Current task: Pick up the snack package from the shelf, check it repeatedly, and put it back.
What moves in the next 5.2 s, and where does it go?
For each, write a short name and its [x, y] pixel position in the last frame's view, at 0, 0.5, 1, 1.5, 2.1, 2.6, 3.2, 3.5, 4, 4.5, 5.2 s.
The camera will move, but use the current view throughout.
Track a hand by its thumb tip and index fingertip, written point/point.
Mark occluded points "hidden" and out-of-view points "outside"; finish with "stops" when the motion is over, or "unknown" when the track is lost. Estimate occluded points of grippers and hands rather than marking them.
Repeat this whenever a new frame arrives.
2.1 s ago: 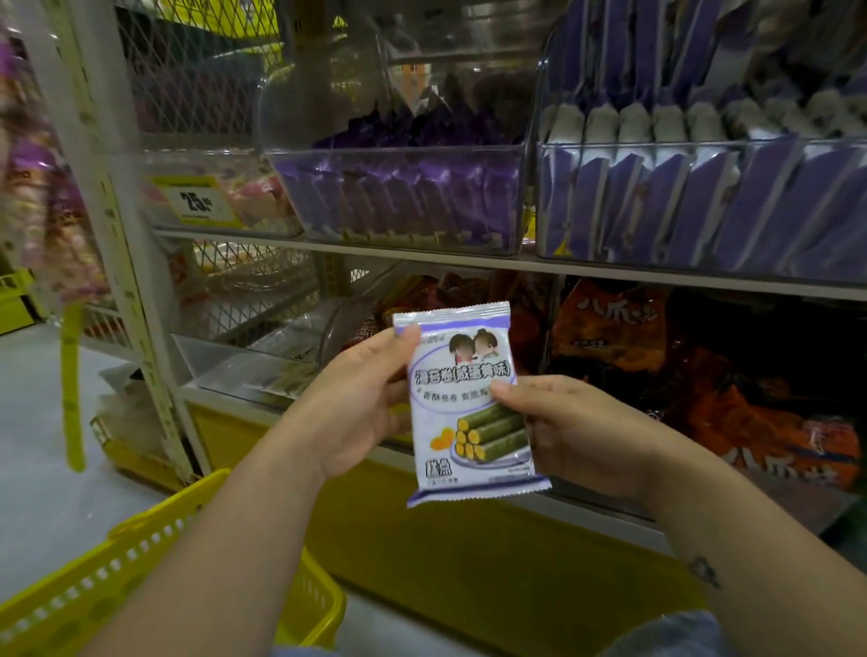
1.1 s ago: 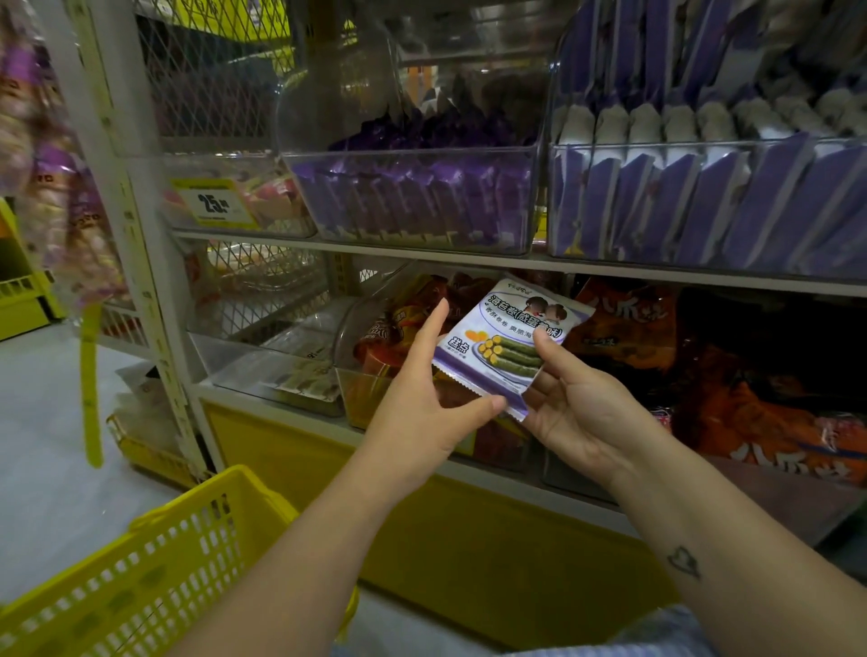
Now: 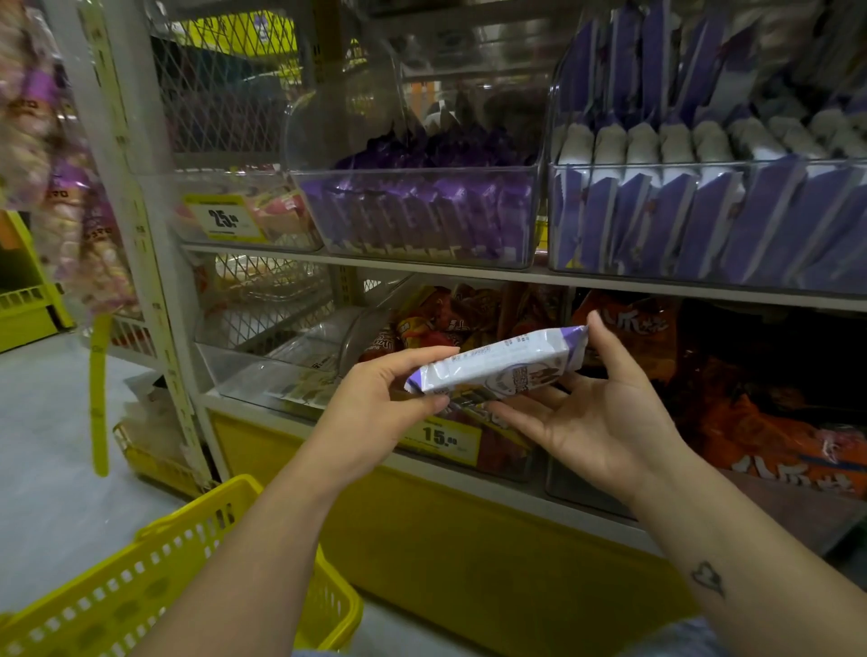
white and purple seaweed roll snack packet: [497, 363] [482, 389] [455, 372] [494, 362] [505, 359] [515, 376] [487, 414] [488, 424] [525, 368] [681, 178] outside
left hand: [448, 397]/[465, 343] [434, 386]/[418, 337] [406, 400]/[406, 352] [446, 382]/[450, 315] [452, 369]/[452, 361] [474, 395]/[474, 369] [463, 407]/[473, 409] [458, 397]/[472, 429] [484, 410]/[489, 333] [649, 211]/[621, 107] outside
right hand: [580, 314]/[515, 345] [524, 402]/[498, 358] [519, 362]/[491, 343] [560, 348]/[535, 335] [523, 356]/[518, 322] [526, 358]/[514, 325] [484, 391]/[470, 351] [488, 399]/[464, 351] [563, 343]/[527, 304] [729, 280]/[710, 54] outside

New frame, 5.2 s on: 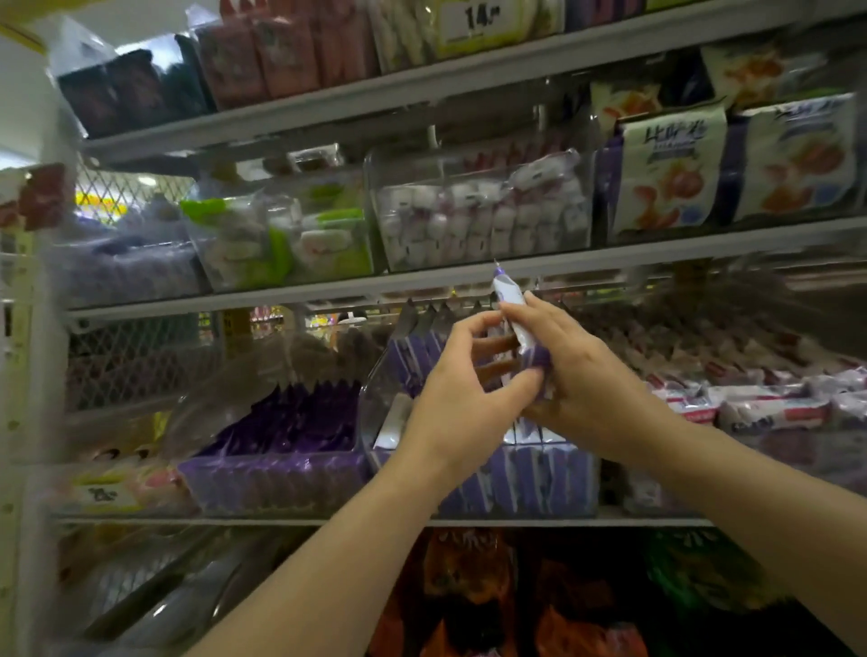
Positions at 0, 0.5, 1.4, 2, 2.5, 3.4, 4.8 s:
white and purple seaweed roll snack packet: [520, 329] [538, 326] [487, 340] [481, 356] hidden hidden hidden
white and purple seaweed roll snack packet: [565, 320] [565, 320] [565, 320] [565, 320] [565, 320] [560, 344] [330, 588]
left hand: [540, 367]/[512, 311] [483, 362]/[488, 328] [433, 412]/[454, 390] [446, 367]/[466, 341] [448, 366]/[465, 338] [435, 394]/[455, 372] [294, 553]/[310, 537]
right hand: [498, 399]/[495, 299] [513, 328]/[534, 321] [465, 345]/[465, 330] [480, 371]/[479, 345] [479, 373]/[493, 374] [542, 345]/[531, 316] [318, 555]/[318, 538]

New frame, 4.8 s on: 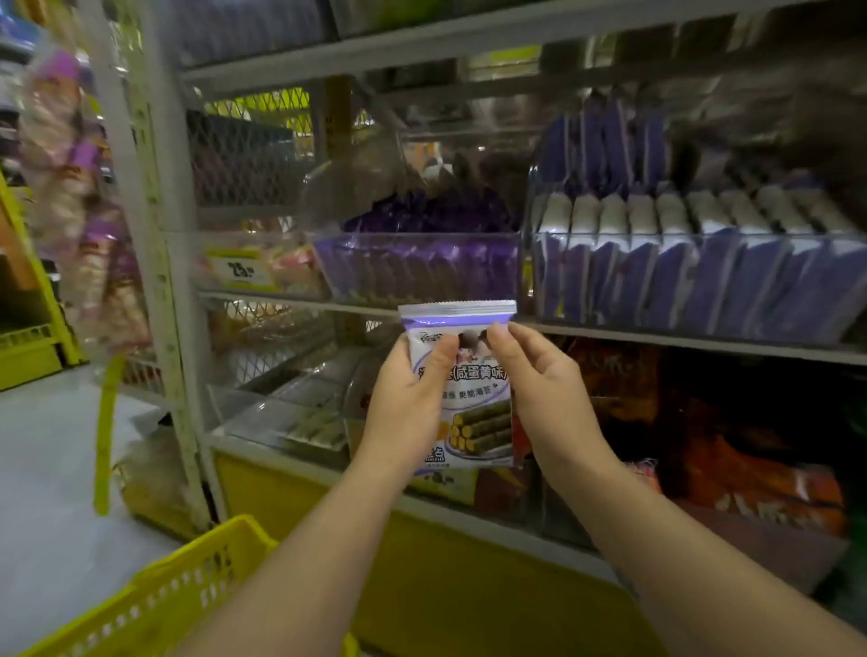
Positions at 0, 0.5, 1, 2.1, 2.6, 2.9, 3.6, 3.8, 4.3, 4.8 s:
white and purple seaweed roll snack packet: [463, 386] [476, 429] [466, 446] [480, 416] [450, 396] [454, 402] [454, 413] [445, 414] [421, 399] [421, 389]
left hand: [455, 329]/[458, 327] [460, 379]/[474, 380] [416, 376]/[451, 392] [441, 428]/[458, 400] [467, 408]/[455, 358] [440, 409]/[457, 367] [459, 420]/[452, 361] [469, 423]/[448, 378] [378, 377]/[376, 370] [382, 364]/[357, 337]
right hand: [488, 332]/[473, 325] [498, 369]/[487, 374] [493, 384]/[470, 385] [505, 402]/[468, 418] [473, 401]/[450, 393] [484, 396]/[475, 384] [455, 433]/[446, 382] [440, 443]/[440, 375] [471, 431]/[480, 403] [471, 413]/[489, 419]

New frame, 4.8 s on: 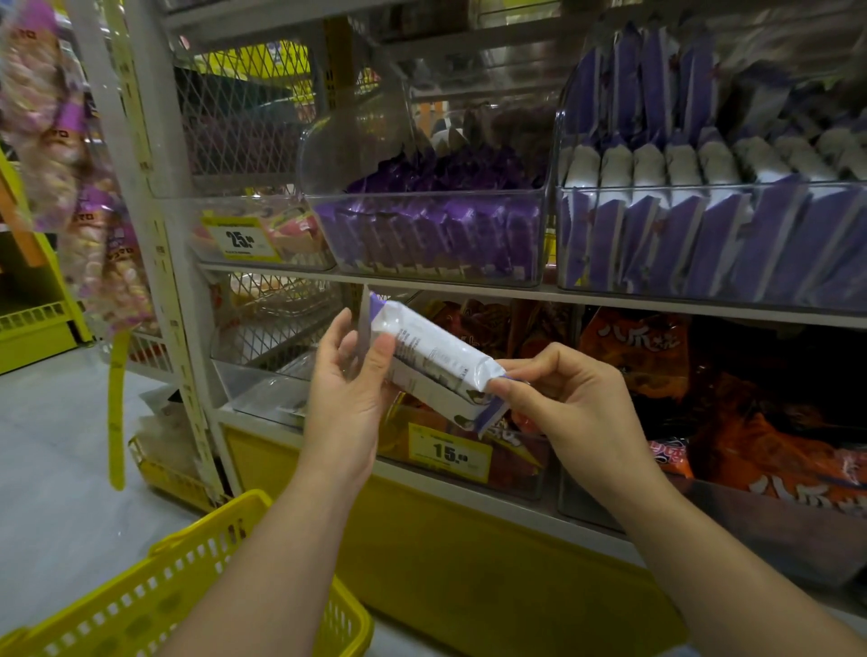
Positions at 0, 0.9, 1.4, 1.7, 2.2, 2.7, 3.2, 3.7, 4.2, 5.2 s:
white and purple seaweed roll snack packet: [433, 363] [433, 356] [433, 351] [454, 325] [460, 316] [686, 117] [856, 35] [737, 72] [730, 77] [738, 55]
left hand: [391, 336]/[364, 307] [447, 389]/[442, 357] [415, 364]/[438, 360] [445, 369]/[431, 325] [472, 368]/[438, 288] [630, 192]/[682, 93] [701, 136]/[745, 102] [672, 125]/[691, 92] [664, 143]/[699, 96] [706, 147]/[764, 93]
right hand: [490, 389]/[509, 396] [480, 389]/[494, 400] [497, 384]/[506, 389] [524, 360]/[535, 368] [464, 427]/[459, 321] [639, 260]/outside [860, 48]/outside [714, 77]/[719, 9] [724, 100]/[708, 60] [779, 141]/[835, 108]

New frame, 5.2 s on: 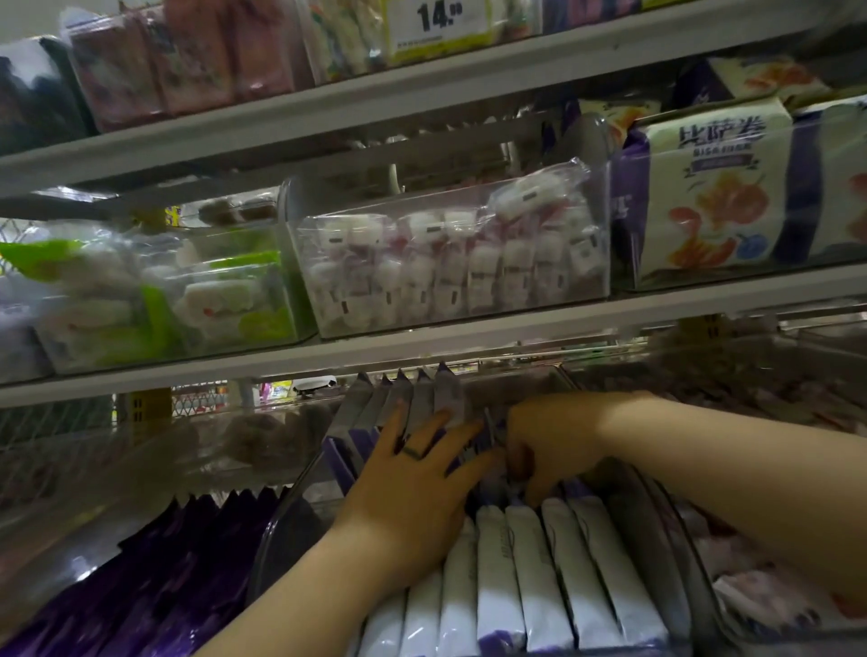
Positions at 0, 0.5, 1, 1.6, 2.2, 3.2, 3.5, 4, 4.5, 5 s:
white and purple seaweed roll snack packet: hidden hidden [524, 425] [595, 650] outside outside outside hidden hidden hidden
left hand: [460, 507]/[493, 450] [446, 535]/[479, 478] [449, 519]/[482, 462] [378, 476]/[415, 485] outside outside outside outside outside outside
right hand: [518, 498]/[541, 481] [508, 488]/[522, 493] [524, 376]/[526, 389] [554, 425]/[583, 437] outside outside outside outside outside outside

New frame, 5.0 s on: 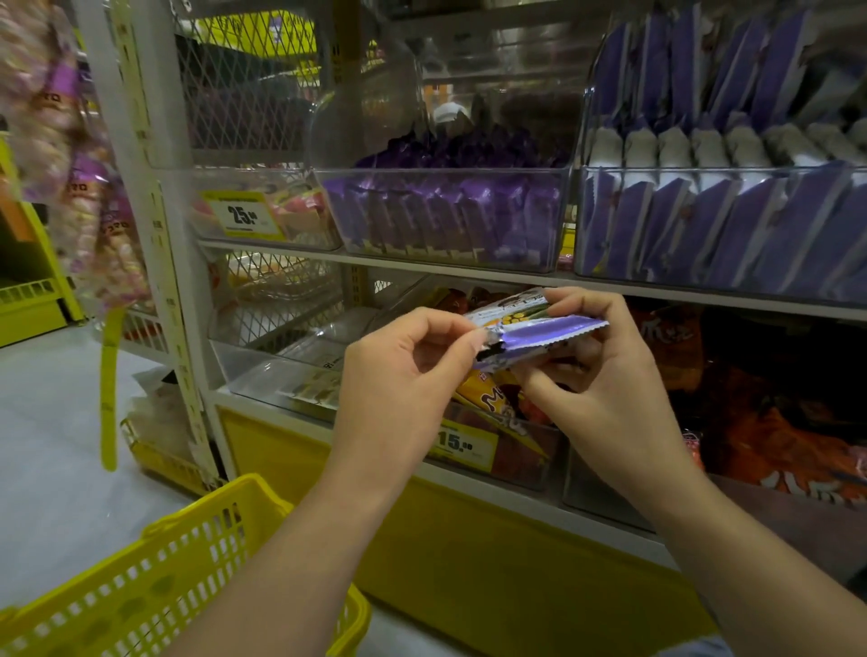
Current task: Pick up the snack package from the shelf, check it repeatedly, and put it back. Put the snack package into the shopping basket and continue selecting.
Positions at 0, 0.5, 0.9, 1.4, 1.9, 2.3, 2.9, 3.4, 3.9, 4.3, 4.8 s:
white and purple seaweed roll snack packet: [528, 332] [418, 329] [235, 395] [211, 566] outside outside hidden hidden hidden hidden hidden
left hand: [482, 335]/[487, 338] [407, 324]/[413, 295] [243, 438]/[277, 368] [215, 581]/[230, 550] outside [265, 560]/[280, 545] [459, 270]/[493, 263] [859, 77]/outside [822, 80]/[862, 54] [791, 73]/[825, 44] [780, 78]/[826, 42]
right hand: [505, 367]/[540, 314] [443, 310]/[475, 306] [305, 354]/[308, 345] [304, 536]/[316, 499] [322, 554]/[305, 525] [317, 523]/[319, 496] [529, 290]/[513, 279] outside [857, 105]/[842, 102] [819, 124]/[816, 135] [837, 92]/[825, 101]

